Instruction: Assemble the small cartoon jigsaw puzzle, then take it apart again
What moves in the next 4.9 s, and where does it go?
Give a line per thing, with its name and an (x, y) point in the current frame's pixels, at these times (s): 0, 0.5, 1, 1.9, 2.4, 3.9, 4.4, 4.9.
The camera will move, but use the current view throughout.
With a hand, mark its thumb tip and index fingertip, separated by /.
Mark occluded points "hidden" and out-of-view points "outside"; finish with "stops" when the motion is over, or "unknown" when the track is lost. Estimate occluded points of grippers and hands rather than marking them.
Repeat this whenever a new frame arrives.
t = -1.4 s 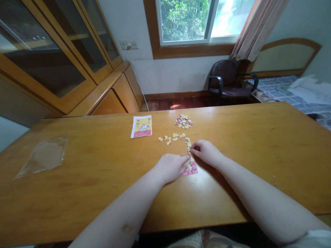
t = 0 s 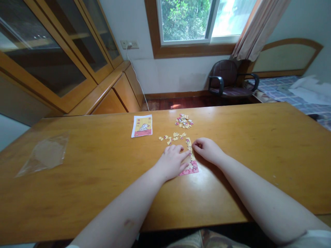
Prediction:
left hand: (188, 164)/(190, 152) (188, 165)/(190, 153) (188, 165)/(190, 154) (179, 174)/(174, 162) (178, 174)/(176, 161) (171, 150)/(171, 144) (171, 146)/(171, 144) (170, 146)/(171, 141)
right hand: (195, 146)/(193, 149) (194, 148)/(191, 148) (193, 150)/(194, 150) (194, 148)/(192, 148) (193, 148)/(190, 147) (191, 147)/(189, 142) stops

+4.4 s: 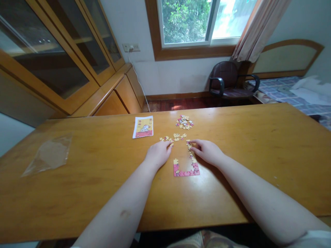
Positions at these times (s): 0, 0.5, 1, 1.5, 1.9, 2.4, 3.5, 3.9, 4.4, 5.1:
yellow puzzle piece: (167, 138) (167, 138) (167, 138) (167, 138) (167, 138) (167, 139) (167, 141) (166, 141) (166, 144) (175, 152)
left hand: (171, 147)/(172, 145) (171, 146)/(171, 142) (167, 146)/(168, 146) (169, 148)/(173, 144) (169, 145)/(170, 145) (168, 141)/(167, 137) (165, 141)/(168, 140) (165, 141)/(167, 140) (166, 145)/(165, 144) (172, 143)/(170, 143)

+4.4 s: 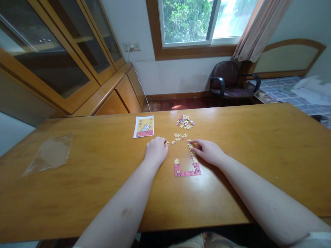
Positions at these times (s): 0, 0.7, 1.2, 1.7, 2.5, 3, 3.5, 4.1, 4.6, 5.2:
yellow puzzle piece: (167, 143) (176, 152) stops
yellow puzzle piece: (185, 135) (185, 135) (185, 135) (183, 135) (181, 145) (178, 147) (177, 146) (175, 145) stops
left hand: (167, 144)/(166, 144) (172, 143)/(171, 142) (171, 143)/(173, 141) (169, 140)/(171, 141) (169, 142)/(171, 143) (175, 149)/(176, 146) (175, 149)/(175, 148) (172, 146)/(172, 145) stops
right hand: (192, 149)/(191, 143) (192, 148)/(191, 143) (195, 143)/(192, 142) (182, 140)/(182, 136) (182, 147)/(182, 146) (182, 148)/(182, 147) (178, 149)/(180, 148) (178, 146)/(178, 146) (178, 145)/(178, 146) (185, 138)/(182, 139)

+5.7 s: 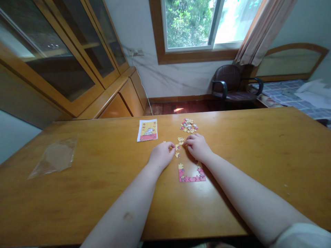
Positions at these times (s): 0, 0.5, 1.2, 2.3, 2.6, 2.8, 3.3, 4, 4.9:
left hand: (173, 149)/(174, 150) (179, 156)/(178, 153) (176, 157)/(176, 155) (174, 153)/(174, 150) (172, 151)/(174, 150) (172, 152)/(174, 151) (173, 152)/(176, 151) (174, 152)/(177, 147) (171, 148)/(175, 148)
right hand: (187, 144)/(183, 147) (188, 144)/(184, 144) (181, 156)/(183, 156) (182, 152)/(181, 152) (182, 151)/(181, 152) (182, 152)/(180, 153) (182, 152)/(180, 153) (187, 143)/(185, 141) (188, 150)/(187, 150)

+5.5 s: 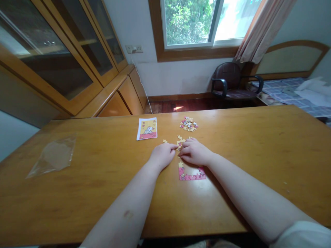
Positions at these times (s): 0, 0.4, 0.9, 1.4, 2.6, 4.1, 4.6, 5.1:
yellow puzzle piece: hidden (165, 143) (166, 147) (169, 149) (177, 150) (178, 151) stops
left hand: (173, 151)/(179, 148) (164, 146)/(164, 145) (165, 149)/(163, 148) (165, 150)/(166, 149) (172, 153)/(172, 151) (174, 151)/(176, 151) (174, 151)/(178, 149) (177, 157)/(177, 155)
right hand: (182, 156)/(179, 158) (189, 140)/(186, 141) (183, 143)/(183, 139) (185, 140)/(185, 141) (181, 147)/(179, 145) (183, 149)/(180, 151) (186, 147)/(181, 150) (183, 158)/(184, 155)

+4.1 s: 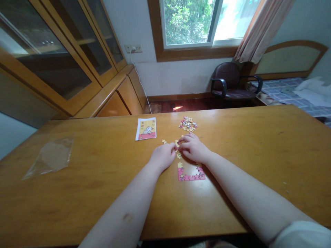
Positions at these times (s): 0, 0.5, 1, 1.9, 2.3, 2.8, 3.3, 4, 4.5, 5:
left hand: (173, 151)/(176, 151) (173, 151)/(178, 150) (177, 157)/(176, 155) (176, 156)/(176, 154) (176, 154)/(176, 152) (175, 153)/(175, 151) (175, 153)/(177, 150) (178, 153)/(178, 144) stops
right hand: (183, 150)/(179, 151) (185, 147)/(181, 150) (182, 158)/(183, 155) (184, 148)/(181, 149) (183, 148)/(180, 148) (183, 151)/(181, 154) (184, 147)/(181, 149) (189, 137)/(188, 137) (182, 144)/(181, 137) (185, 143)/(182, 140)

